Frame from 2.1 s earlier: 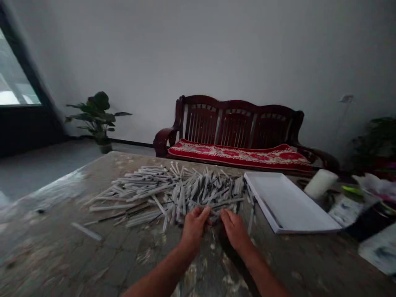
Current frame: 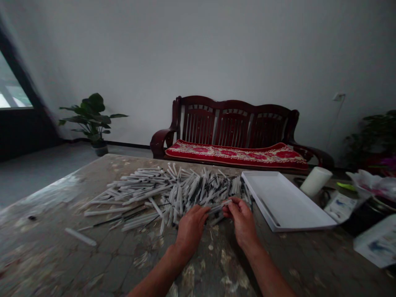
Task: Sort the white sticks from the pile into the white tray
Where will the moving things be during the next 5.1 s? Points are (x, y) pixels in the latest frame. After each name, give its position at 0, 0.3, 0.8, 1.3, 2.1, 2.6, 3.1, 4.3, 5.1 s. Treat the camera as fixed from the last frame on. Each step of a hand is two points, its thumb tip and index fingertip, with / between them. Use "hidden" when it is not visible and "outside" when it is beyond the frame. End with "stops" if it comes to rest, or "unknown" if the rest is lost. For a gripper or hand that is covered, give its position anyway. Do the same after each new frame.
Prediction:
white pen barrel: (217, 207) (216, 208) (218, 208) (216, 208) (227, 192) (252, 203) (270, 210) stops
left hand: (207, 214)/(212, 211) (206, 215)/(212, 210) (205, 213)/(211, 209) (206, 203)/(208, 203) (206, 203)/(206, 200) (204, 209)/(205, 206) (204, 213)/(208, 211) (215, 224)/(220, 225) (212, 212)/(212, 214)
right hand: (230, 201)/(230, 200) (225, 204)/(226, 202) (224, 204)/(226, 205) (222, 206)/(221, 208) (228, 206)/(225, 206) unknown

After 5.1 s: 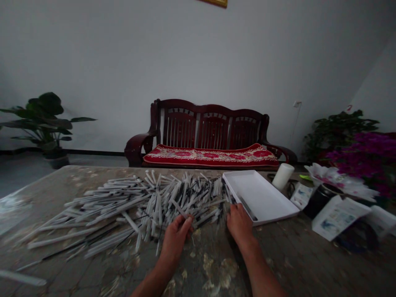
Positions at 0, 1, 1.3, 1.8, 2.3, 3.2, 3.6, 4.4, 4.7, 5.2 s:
white pen barrel: (181, 211) (179, 214) (173, 212) (173, 212) (173, 211) (189, 215) (179, 216) (176, 213) (179, 214) (181, 214)
thin black pen refill: hidden hidden (206, 213) (198, 215) (196, 215) hidden hidden hidden hidden hidden
left hand: (193, 217)/(193, 219) (188, 212)/(187, 216) (182, 209)/(181, 214) (180, 210)/(181, 212) (184, 210)/(182, 212) (196, 217)/(193, 218) (188, 212)/(186, 215) (182, 209)/(181, 212) (187, 210)/(185, 212) (190, 212)/(186, 213)
right hand: (231, 213)/(230, 211) (236, 217)/(233, 214) (215, 218)/(208, 216) (209, 222)/(201, 220) (210, 219)/(201, 216) (203, 221)/(197, 208) (204, 207)/(200, 204) (197, 205)/(195, 206) (200, 213)/(199, 213) (198, 216)/(198, 213)

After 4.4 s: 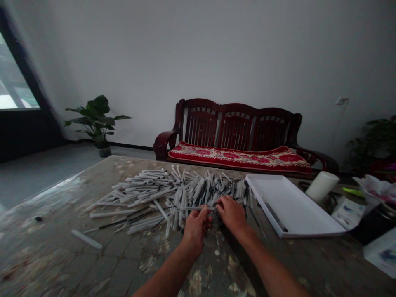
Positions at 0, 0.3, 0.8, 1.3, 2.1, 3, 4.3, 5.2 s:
white pen barrel: (201, 209) (204, 210) (206, 210) (207, 212) (211, 215) (214, 218) (216, 216) (238, 196)
left hand: (207, 205)/(206, 208) (212, 207)/(210, 209) (215, 210)/(211, 210) (217, 212)/(213, 212) (219, 213)/(216, 214) (221, 216)/(217, 217) (222, 214)/(217, 218) (210, 211)/(214, 206)
right hand: (220, 204)/(218, 204) (225, 212)/(223, 212) (222, 214)/(222, 212) (224, 215)/(223, 212) (226, 215)/(224, 215) (227, 213)/(226, 225) (225, 215)/(223, 226) (240, 209)/(238, 207)

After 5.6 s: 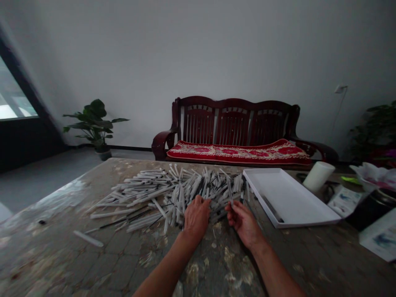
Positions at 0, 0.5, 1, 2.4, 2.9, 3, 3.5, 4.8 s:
white pen barrel: (230, 192) (230, 193) (227, 204) (215, 204) (218, 209) (219, 208) (275, 193) (276, 209)
left hand: (207, 209)/(210, 202) (207, 204)/(211, 203) (198, 199)/(200, 197) (202, 205)/(206, 203) (204, 207)/(209, 206) (205, 208)/(210, 203) (199, 199)/(201, 192) (217, 221)/(219, 220)
right hand: (231, 205)/(230, 204) (232, 203)/(229, 204) (231, 207)/(229, 202) (231, 212)/(225, 206) (229, 213)/(225, 216) (229, 213)/(226, 216) (285, 200)/(284, 203) (239, 212)/(231, 207)

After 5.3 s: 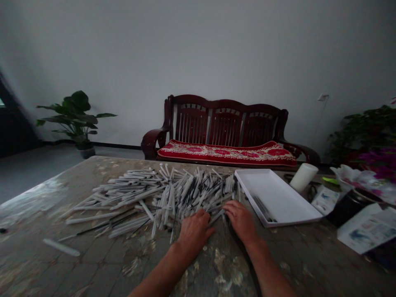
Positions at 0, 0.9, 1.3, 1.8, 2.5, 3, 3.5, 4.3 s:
white pen barrel: (214, 219) (184, 197) (185, 197) (184, 196) (200, 209) (181, 198) (183, 200) (192, 202)
left hand: (212, 228)/(209, 224) (187, 194)/(186, 196) (186, 195)/(185, 196) (190, 194)/(188, 197) (207, 209)/(205, 210) (190, 195)/(187, 196) (195, 197)/(192, 197) (202, 201)/(200, 201)
right hand: (227, 211)/(221, 209) (228, 210)/(222, 209) (228, 211)/(222, 211) (229, 211)/(223, 209) (213, 216)/(215, 211) (201, 220)/(201, 222) (212, 209)/(210, 208) (215, 205)/(214, 203)

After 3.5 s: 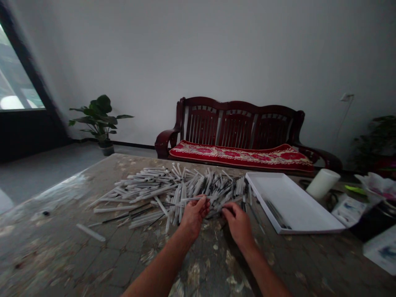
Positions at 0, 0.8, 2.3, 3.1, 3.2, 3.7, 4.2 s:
white pen barrel: (196, 199) (204, 201) (209, 200) (208, 200) (209, 201) (209, 200) (212, 201)
left hand: (207, 197)/(204, 197) (214, 201)/(211, 201) (218, 201)/(215, 201) (220, 202)/(216, 203) (221, 203)/(217, 203) (221, 202)/(218, 203) (224, 206)/(220, 205)
right hand: (223, 209)/(221, 209) (227, 206)/(226, 204) (229, 203)/(227, 212) (228, 205)/(228, 213) (229, 205)/(228, 214) (230, 203)/(230, 216) (226, 208)/(224, 214)

